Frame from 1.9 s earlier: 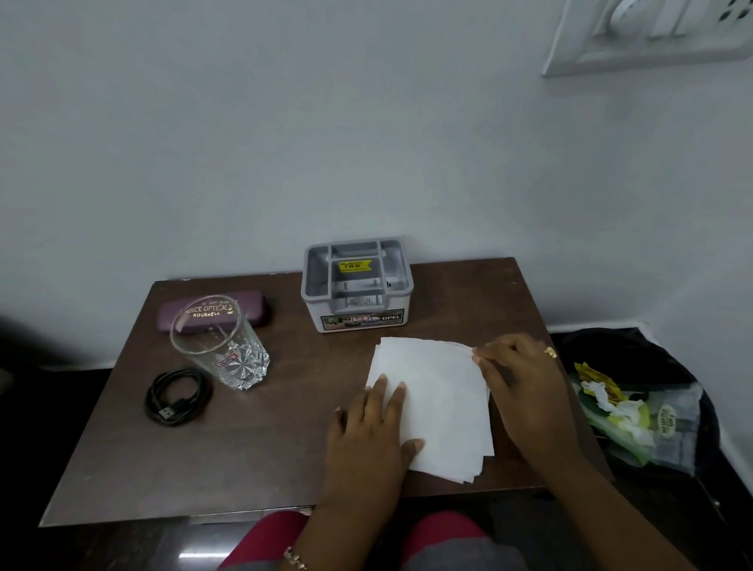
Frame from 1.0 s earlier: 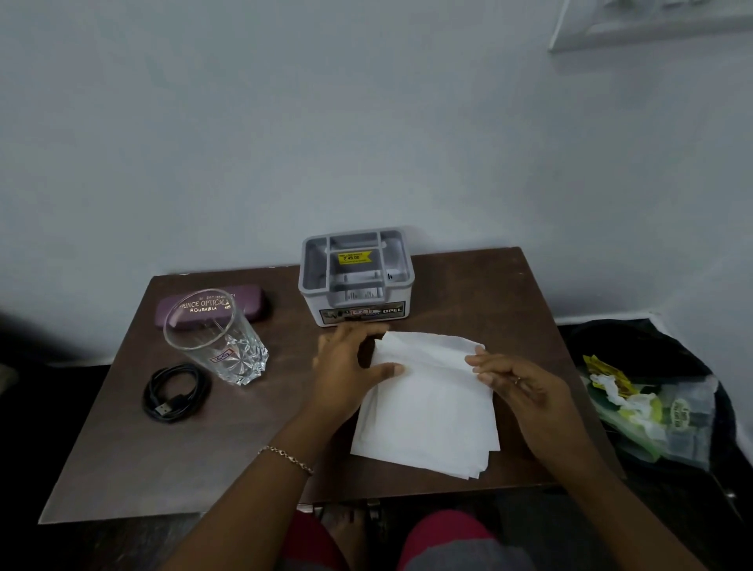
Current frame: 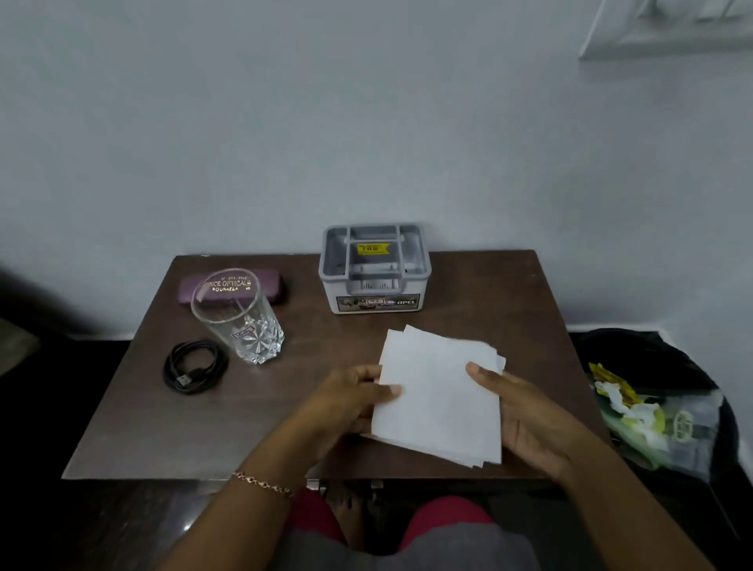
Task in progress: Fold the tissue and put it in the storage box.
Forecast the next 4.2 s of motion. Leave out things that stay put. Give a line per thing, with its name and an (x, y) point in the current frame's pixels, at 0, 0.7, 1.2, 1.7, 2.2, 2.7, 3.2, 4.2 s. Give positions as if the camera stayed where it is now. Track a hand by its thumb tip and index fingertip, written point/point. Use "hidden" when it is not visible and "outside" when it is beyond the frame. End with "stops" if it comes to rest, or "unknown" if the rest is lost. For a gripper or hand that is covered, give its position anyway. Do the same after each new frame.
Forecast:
white tissue: (438, 394) (427, 381) (436, 378) (421, 418) (446, 357) (451, 320) (441, 330) (371, 190)
left hand: (402, 391)/(404, 379) (392, 396)/(385, 310) (392, 396)/(394, 311) (376, 432)/(377, 353) (403, 367)/(408, 278) (466, 355)/(397, 259) (431, 344)/(399, 260) (367, 166)/(370, 171)
right hand: (468, 369)/(448, 362) (454, 371)/(435, 347) (578, 360)/(470, 359) (449, 407)/(430, 383) (474, 342)/(454, 328) (445, 343)/(414, 347) (441, 314)/(413, 313) (364, 226)/(379, 213)

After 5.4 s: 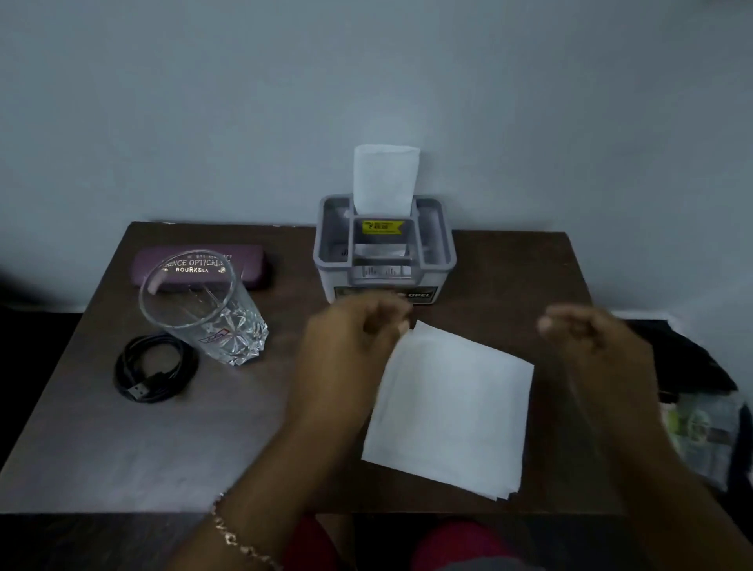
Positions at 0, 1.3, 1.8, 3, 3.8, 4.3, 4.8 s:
white tissue: (453, 406) (490, 424) (477, 412) (526, 445) (454, 473) (419, 258) (388, 183)
left hand: (405, 320)/(419, 305) (471, 366)/(466, 366) (411, 331)/(461, 357) (521, 391)/(540, 368) (408, 273)/(451, 289) (416, 214)/(428, 223) (376, 164)/(378, 166)
right hand: (543, 318)/(543, 305) (521, 432)/(621, 356) (524, 397)/(495, 385) (530, 418)/(466, 382) (455, 532)/(418, 476) (398, 323)/(394, 302) (385, 218)/(398, 202)

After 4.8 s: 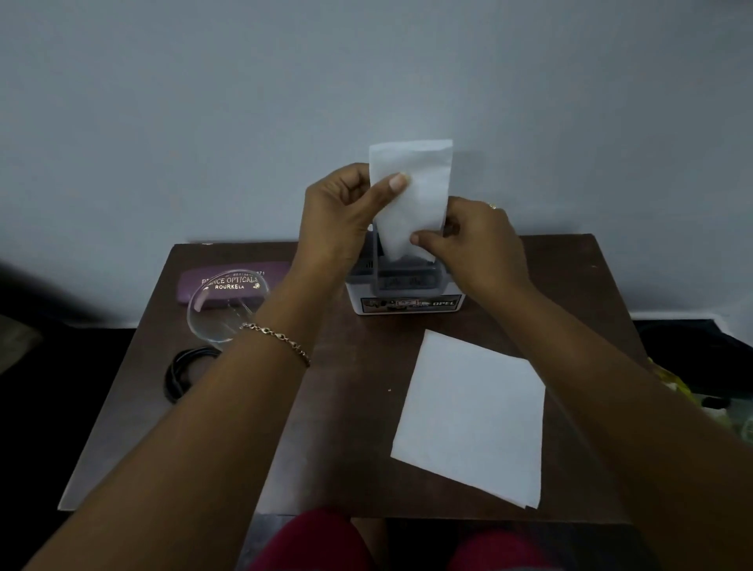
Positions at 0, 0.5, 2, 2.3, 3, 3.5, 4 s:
white tissue: (411, 198) (410, 215) (407, 231) stops
white tissue: (473, 416) (473, 416) (473, 416) (480, 416) (443, 408) (433, 423) (415, 416)
left hand: (398, 181)/(401, 182) (402, 184)/(405, 185) (391, 366)/(374, 336) (469, 403)/(416, 368) (435, 407)/(444, 385) (400, 412)/(409, 381) (372, 399)/(379, 365)
right hand: (409, 231)/(421, 214) (400, 234)/(410, 211) (512, 381)/(517, 378) (508, 496)/(506, 455) (529, 386)/(459, 385) (474, 410)/(468, 404) (467, 409)/(464, 400)

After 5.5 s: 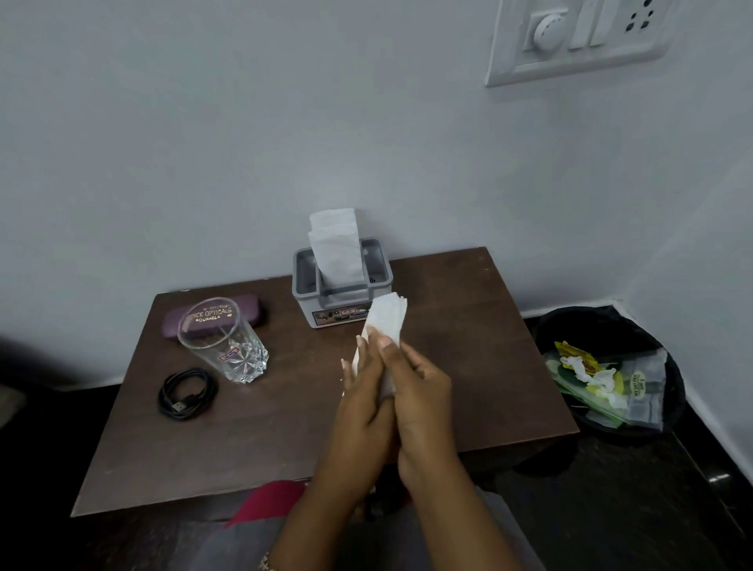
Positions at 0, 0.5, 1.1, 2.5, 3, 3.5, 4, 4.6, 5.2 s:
white tissue: (382, 330) (369, 378) (339, 376) (405, 329) (339, 233) (334, 252) (344, 262) (344, 269) (346, 269)
left hand: (398, 384)/(381, 326) (339, 346)/(364, 349) (330, 349)/(340, 346) (385, 361)/(382, 305) (329, 234)/(341, 229) (319, 250)/(319, 244) (332, 255)/(331, 249) (325, 259)/(323, 260) (301, 271)/(296, 267)
right hand: (375, 340)/(366, 335) (378, 352)/(368, 359) (326, 399)/(331, 383) (414, 311)/(411, 305) (350, 276)/(353, 256) (344, 282)/(353, 254) (342, 287)/(352, 254) (346, 272)/(350, 251) (392, 255)/(387, 257)

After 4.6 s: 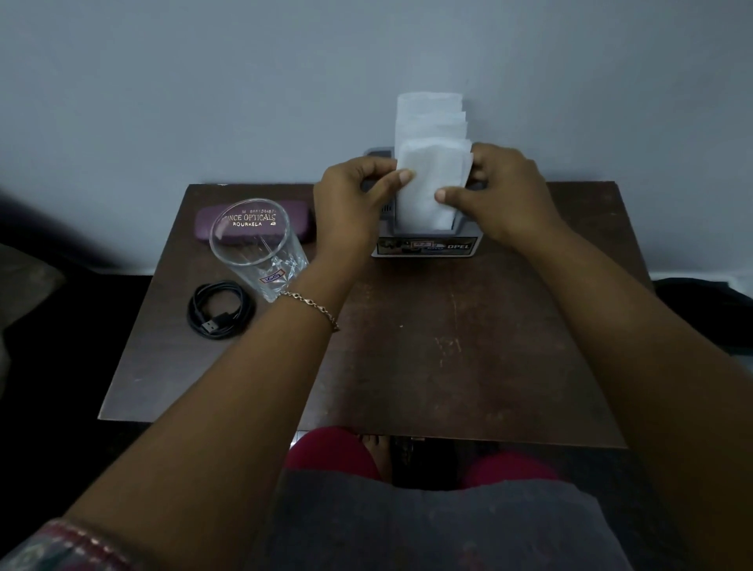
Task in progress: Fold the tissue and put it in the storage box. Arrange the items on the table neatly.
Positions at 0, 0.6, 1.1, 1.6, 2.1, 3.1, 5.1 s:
white tissue: (429, 186) (431, 187) (473, 218) stops
grey plastic storage box: (427, 230) (429, 220) (464, 242) stops
clear drinking glass: (259, 248) (259, 248) (259, 248) (259, 248) (263, 251) (481, 306) (488, 308)
purple spectacle case: (252, 221) (252, 221) (252, 221) (252, 221) (252, 221) (252, 221) (275, 233)
left hand: (410, 167)/(404, 168) (373, 180)/(362, 174) (409, 222)/(403, 209) (319, 289)/(337, 278) (304, 281)/(249, 237) (503, 359)/(471, 281) (251, 234)/(244, 244)
right hand: (433, 190)/(442, 161) (504, 175)/(490, 178) (533, 222)/(510, 219) (460, 311)/(500, 252) (278, 288)/(293, 228) (473, 353)/(477, 295) (300, 250)/(340, 232)

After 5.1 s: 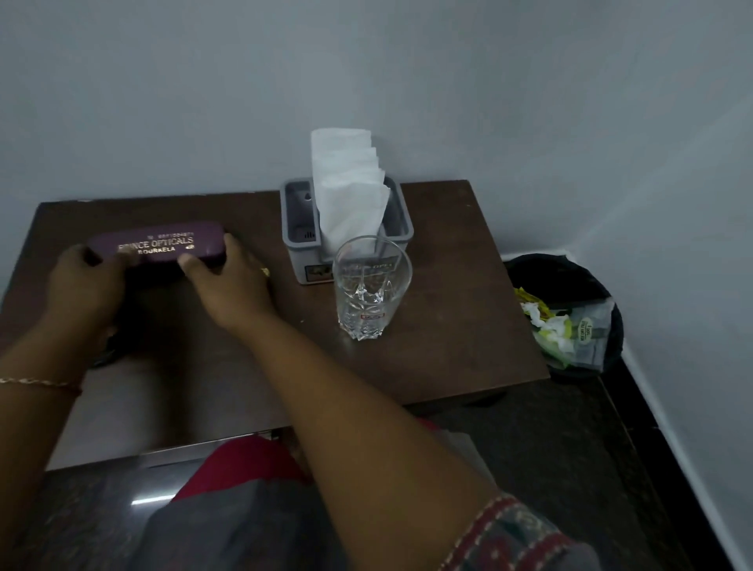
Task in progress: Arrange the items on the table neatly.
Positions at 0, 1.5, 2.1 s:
purple spectacle case: (156, 245) (173, 250) (173, 250)
coiled black USB cable: (108, 347) (168, 339) (171, 330)
left hand: (128, 249)/(122, 261) (171, 346)/(134, 323) (107, 297)/(51, 293)
right hand: (186, 257)/(230, 238) (175, 325)/(193, 304) (202, 297)/(248, 270)

